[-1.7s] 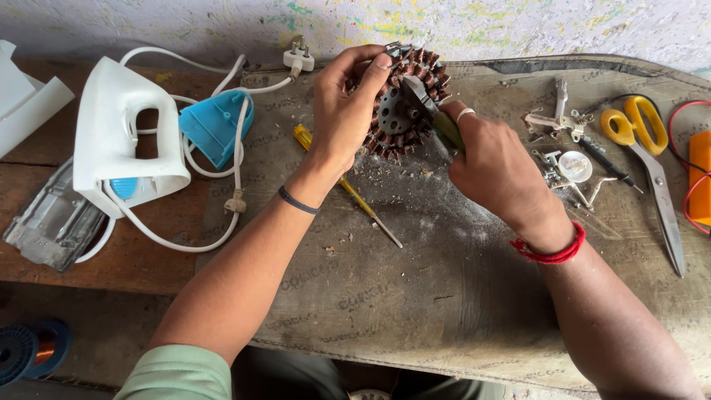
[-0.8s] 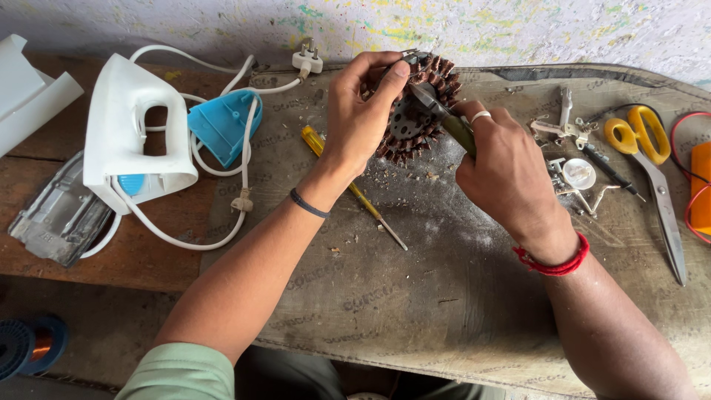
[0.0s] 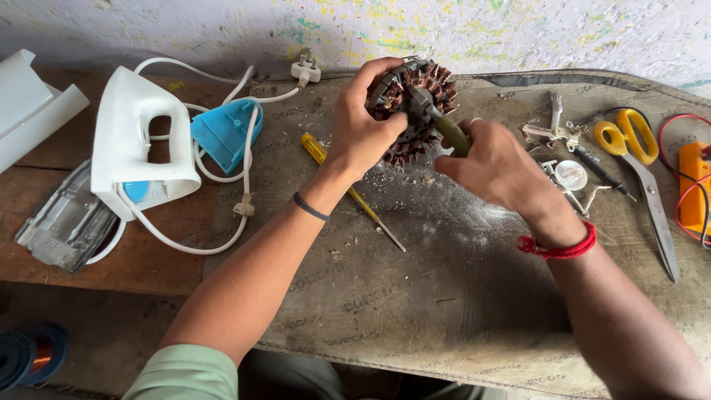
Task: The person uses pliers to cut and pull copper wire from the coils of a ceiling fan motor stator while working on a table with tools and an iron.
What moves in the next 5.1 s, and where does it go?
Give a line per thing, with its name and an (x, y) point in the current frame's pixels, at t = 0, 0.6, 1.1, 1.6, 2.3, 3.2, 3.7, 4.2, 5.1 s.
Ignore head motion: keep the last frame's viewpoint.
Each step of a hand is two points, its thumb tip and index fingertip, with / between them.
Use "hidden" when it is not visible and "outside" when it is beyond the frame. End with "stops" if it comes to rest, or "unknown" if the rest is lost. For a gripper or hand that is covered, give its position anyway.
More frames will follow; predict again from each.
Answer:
green-handled cutting pliers: (444, 128) (457, 118) (449, 128) (451, 127) (446, 133) (458, 123) (456, 139) (450, 118) (452, 130)
right hand: (448, 166)/(464, 170) (451, 113)/(476, 110) (471, 153)/(466, 157) (467, 144)/(469, 127) (469, 162)/(469, 163) (465, 161)/(478, 149) (451, 192)/(471, 179) (487, 131)/(464, 95) (489, 155)/(471, 125)

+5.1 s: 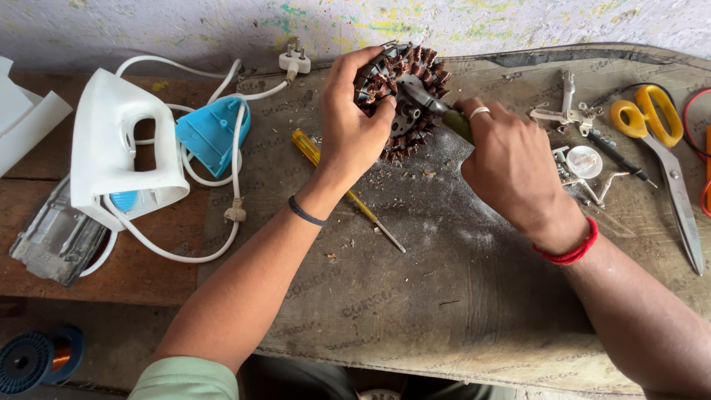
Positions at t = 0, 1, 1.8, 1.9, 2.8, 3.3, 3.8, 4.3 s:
fan motor stator with copper coils: (401, 102) (403, 102) (406, 103) (405, 104) (405, 104) (405, 104) (387, 86) (379, 92)
green-handled cutting pliers: (450, 117) (445, 118) (444, 133) (443, 130) (453, 128) (444, 125) (459, 151) (499, 116)
left hand: (388, 96)/(381, 51) (392, 102)/(382, 56) (397, 98)/(392, 50) (396, 98)/(391, 49) (393, 100)/(390, 54) (396, 102)/(393, 56) (374, 80)/(365, 38) (364, 84)/(355, 42)
right hand: (491, 144)/(470, 110) (479, 146)/(466, 108) (439, 179)/(440, 162) (441, 171)/(435, 161) (483, 151)/(477, 134) (464, 149)/(460, 134) (467, 158)/(465, 149) (479, 128)/(490, 117)

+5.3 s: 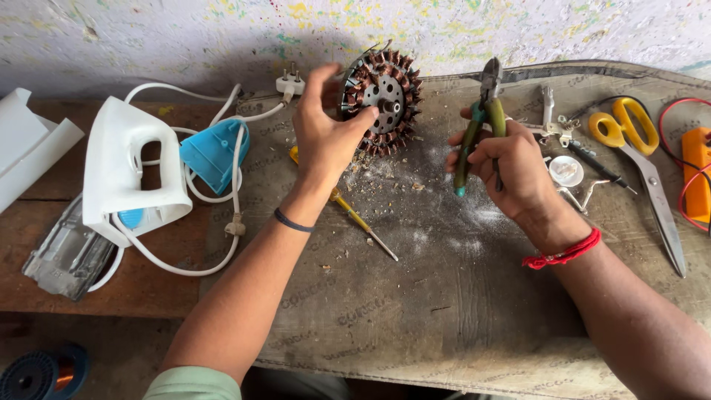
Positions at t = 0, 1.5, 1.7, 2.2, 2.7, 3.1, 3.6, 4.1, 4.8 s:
fan motor stator with copper coils: (381, 102) (373, 112) (376, 110) (380, 112) (393, 121) (395, 122) (394, 123) (392, 123) (387, 123)
green-handled cutting pliers: (485, 117) (432, 145) (436, 145) (440, 144) (439, 147) (436, 146) (434, 143) (429, 142) (425, 143)
left hand: (372, 104)/(344, 65) (363, 95)/(332, 60) (366, 94)/(336, 66) (372, 100)/(345, 63) (382, 111)/(362, 70) (386, 112)/(367, 72) (387, 112)/(368, 78) (381, 107)/(364, 73) (378, 102)/(362, 70)
right hand: (480, 153)/(467, 114) (447, 189)/(416, 148) (451, 180)/(430, 155) (455, 172)/(436, 157) (454, 175)/(454, 180) (450, 170)/(444, 177) (445, 174)/(449, 187) (419, 183)/(415, 174) (411, 187)/(432, 190)

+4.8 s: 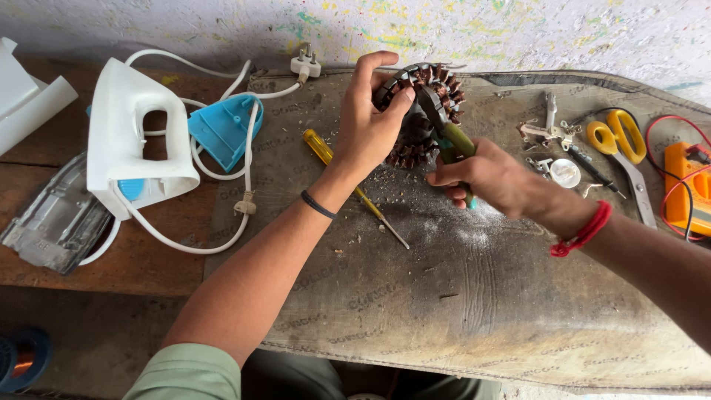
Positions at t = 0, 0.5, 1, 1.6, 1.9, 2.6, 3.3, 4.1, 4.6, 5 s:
left hand: (408, 92)/(397, 59) (407, 91)/(394, 61) (406, 92)/(394, 63) (410, 92)/(396, 66) (410, 94)/(394, 67) (409, 92)/(395, 67) (408, 93)/(394, 69) stops
right hand: (431, 179)/(453, 183) (453, 173)/(444, 180) (423, 184)/(442, 187) (463, 167)/(452, 166) (468, 165)/(460, 169) (456, 162)/(455, 172) (434, 184)/(454, 177) (473, 159)/(468, 160) (468, 166)/(465, 170) (458, 156)/(464, 165)

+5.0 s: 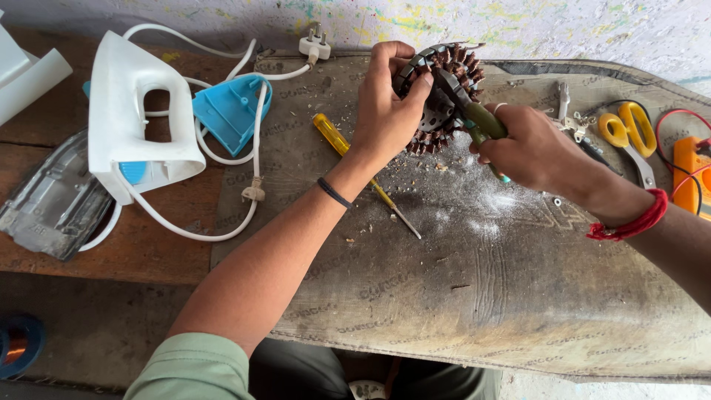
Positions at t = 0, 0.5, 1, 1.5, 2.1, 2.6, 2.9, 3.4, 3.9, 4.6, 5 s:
green-handled cutting pliers: (473, 116) (469, 117) (475, 107) (478, 119) (466, 118) (466, 114) (473, 111) (476, 111) (479, 116) (468, 123) (457, 124)
right hand: (477, 143)/(482, 153) (455, 169)/(475, 157) (486, 110)/(494, 122) (478, 142)/(485, 158) (474, 151)/(490, 166) (456, 168)/(474, 162) (487, 142)/(483, 130) (498, 145)/(489, 150) (505, 155)/(473, 152) (466, 151)/(462, 166) (443, 153)/(437, 169)

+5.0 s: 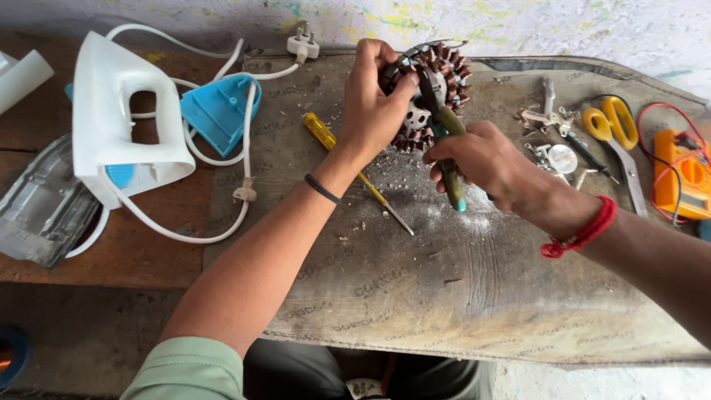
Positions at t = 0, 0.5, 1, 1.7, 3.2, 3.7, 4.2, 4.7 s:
green-handled cutting pliers: (444, 121) (440, 124) (447, 120) (450, 129) (459, 113) (452, 122) (451, 120) (451, 131)
right hand: (431, 149)/(427, 166) (406, 171)/(428, 171) (461, 164)/(456, 158) (457, 168)/(450, 165) (475, 158)/(473, 149) (442, 156)/(444, 161) (426, 172)/(451, 174) (446, 153)/(454, 152)

